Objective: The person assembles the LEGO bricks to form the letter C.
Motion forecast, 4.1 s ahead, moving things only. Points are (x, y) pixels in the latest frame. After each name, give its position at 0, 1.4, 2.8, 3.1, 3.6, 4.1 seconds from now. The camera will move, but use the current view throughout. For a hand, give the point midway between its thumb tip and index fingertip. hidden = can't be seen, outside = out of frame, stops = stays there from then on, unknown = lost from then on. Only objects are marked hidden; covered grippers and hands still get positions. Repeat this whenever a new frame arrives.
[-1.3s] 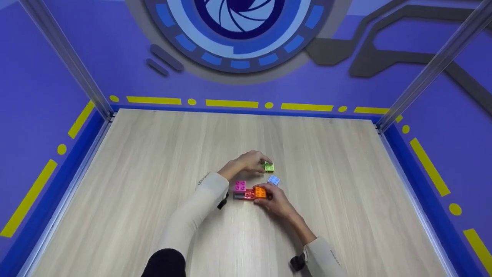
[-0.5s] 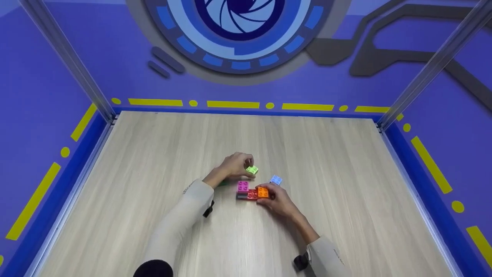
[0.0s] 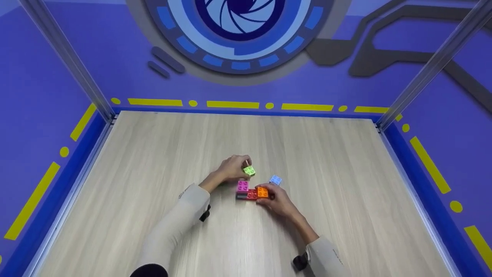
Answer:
lime green square brick: (249, 171) (243, 181) stops
left hand: (253, 175) (248, 185) (249, 189) stops

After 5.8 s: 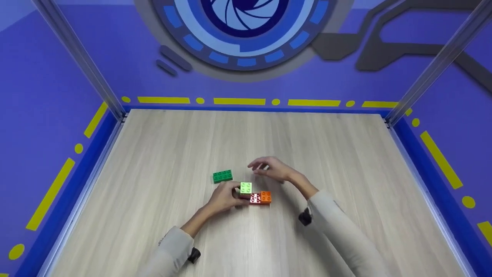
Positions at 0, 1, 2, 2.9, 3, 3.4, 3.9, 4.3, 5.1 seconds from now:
lime green square brick: (246, 189) (243, 188) (247, 184) (248, 177) stops
dark green long brick: (223, 176) (222, 175) (264, 171) (270, 169) (270, 170) (266, 170) (260, 173) stops
red, orange and pink brick assembly: (255, 199) (253, 198) (256, 195) (257, 188) stops
left hand: (251, 201) (249, 200) (250, 196) (254, 189) (254, 189) (255, 186) stops
right hand: (255, 173) (229, 177) (267, 174) (274, 174) (273, 174) (268, 174) (263, 177) (262, 178) (260, 180)

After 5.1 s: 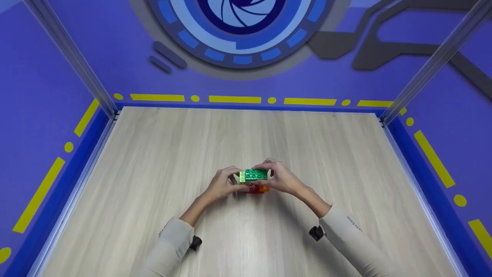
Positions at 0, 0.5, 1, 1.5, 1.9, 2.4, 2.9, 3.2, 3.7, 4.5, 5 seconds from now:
light blue square brick: (279, 176) (279, 176) (280, 176) (281, 177) (283, 179) (281, 180) (276, 178) (270, 181) stops
right hand: (257, 180) (277, 167) (283, 180) (283, 181) (285, 183) (283, 183) (278, 181) (272, 184) stops

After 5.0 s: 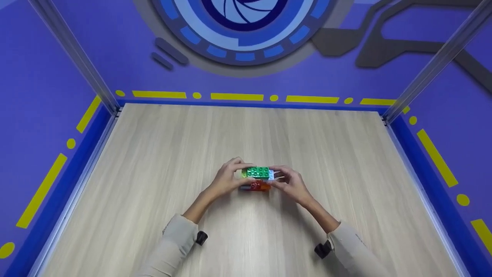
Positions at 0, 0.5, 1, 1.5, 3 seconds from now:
lime green square brick: (244, 174) (244, 174) (243, 173) (245, 164) (245, 163)
dark green long brick: (258, 173) (258, 172) (256, 172) (254, 157) (254, 160)
light blue square brick: (271, 175) (271, 175) (270, 175) (265, 163) (263, 165)
left hand: (259, 176) (258, 176) (248, 177) (247, 167) (246, 175)
right hand: (271, 178) (273, 185) (269, 187) (265, 187) (265, 186)

